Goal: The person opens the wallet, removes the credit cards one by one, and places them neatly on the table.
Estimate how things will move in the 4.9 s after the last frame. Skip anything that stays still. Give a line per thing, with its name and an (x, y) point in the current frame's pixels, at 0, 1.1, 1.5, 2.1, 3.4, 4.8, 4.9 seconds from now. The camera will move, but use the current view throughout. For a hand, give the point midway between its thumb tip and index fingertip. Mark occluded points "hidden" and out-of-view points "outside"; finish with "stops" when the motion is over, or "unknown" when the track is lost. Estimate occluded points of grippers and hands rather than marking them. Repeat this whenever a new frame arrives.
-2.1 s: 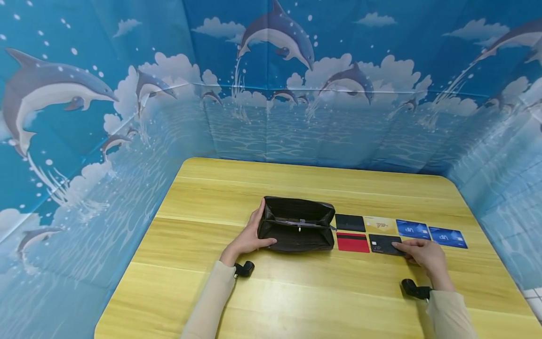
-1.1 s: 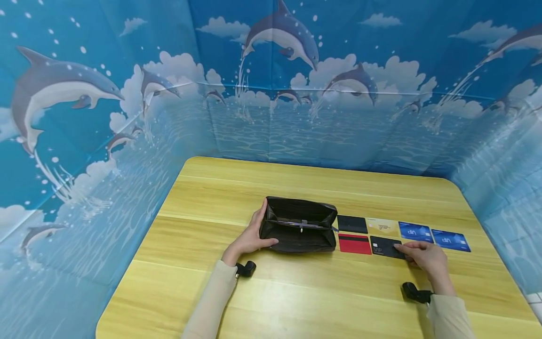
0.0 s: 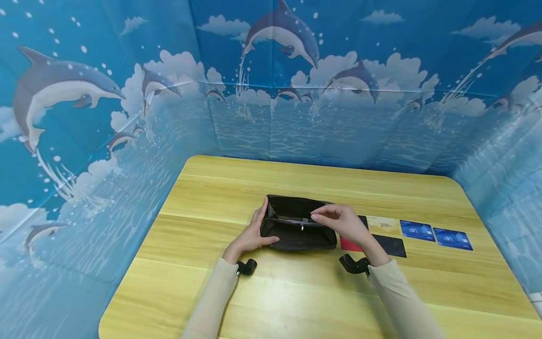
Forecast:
right hand: (322, 217) (297, 224) (298, 222) (297, 222) (299, 223) (302, 217) (302, 216)

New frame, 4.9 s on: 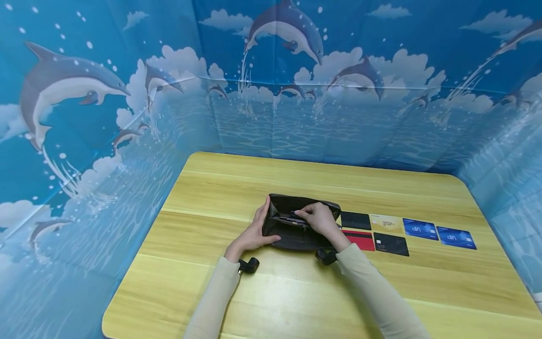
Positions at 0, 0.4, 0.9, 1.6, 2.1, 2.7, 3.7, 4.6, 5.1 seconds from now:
blue VIP card: hidden (296, 214) (297, 215) (298, 215) (298, 214) (300, 216) (345, 201) (410, 220) (434, 243)
right hand: (305, 214) (306, 213) (307, 212) (308, 213) (305, 213) (306, 211) (355, 202) (431, 222) (455, 245)

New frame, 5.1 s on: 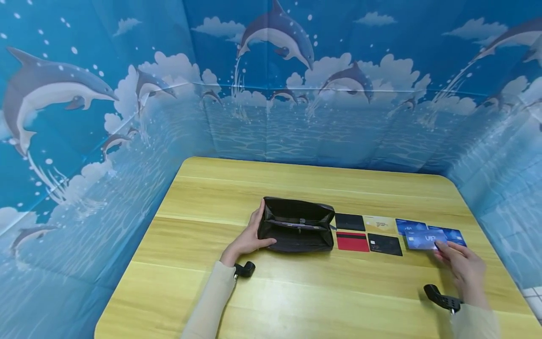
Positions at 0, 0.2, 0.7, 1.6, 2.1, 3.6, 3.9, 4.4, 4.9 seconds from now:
blue VIP card: (426, 240) (430, 247) (424, 252) (421, 253) stops
right hand: (446, 242) (449, 249) (444, 255) (440, 256) (440, 256) (295, 221) stops

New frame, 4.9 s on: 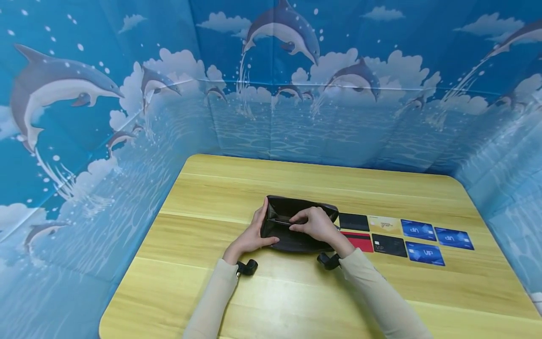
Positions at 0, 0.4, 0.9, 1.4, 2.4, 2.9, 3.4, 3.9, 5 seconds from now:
glossy black card: hidden (293, 221) (295, 219) (295, 218) (292, 218) (299, 213) (308, 209) (342, 205) (453, 235)
right hand: (297, 225) (296, 225) (297, 224) (300, 221) (305, 219) (314, 215) (328, 210) (357, 202) (473, 236)

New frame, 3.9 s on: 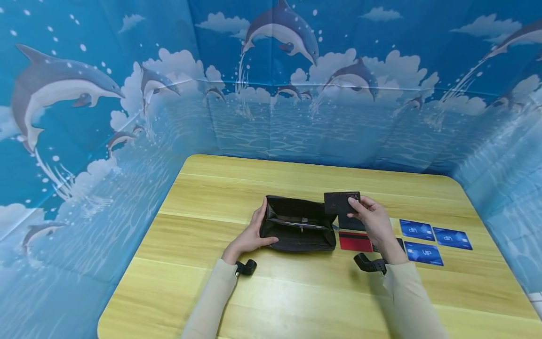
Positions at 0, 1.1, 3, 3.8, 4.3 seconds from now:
glossy black card: (342, 203) (451, 232) (458, 257) stops
right hand: (357, 200) (470, 232) (485, 257) (353, 205) (300, 223)

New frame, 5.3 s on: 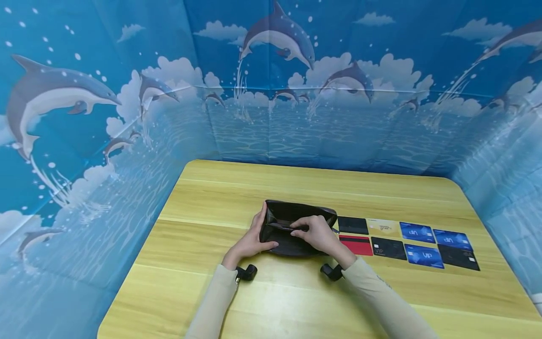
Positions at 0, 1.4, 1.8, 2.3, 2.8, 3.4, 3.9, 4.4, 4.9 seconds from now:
right hand: (298, 230) (298, 224) (297, 225) (298, 227) (299, 226) (302, 219) (306, 218) (305, 217) (312, 211)

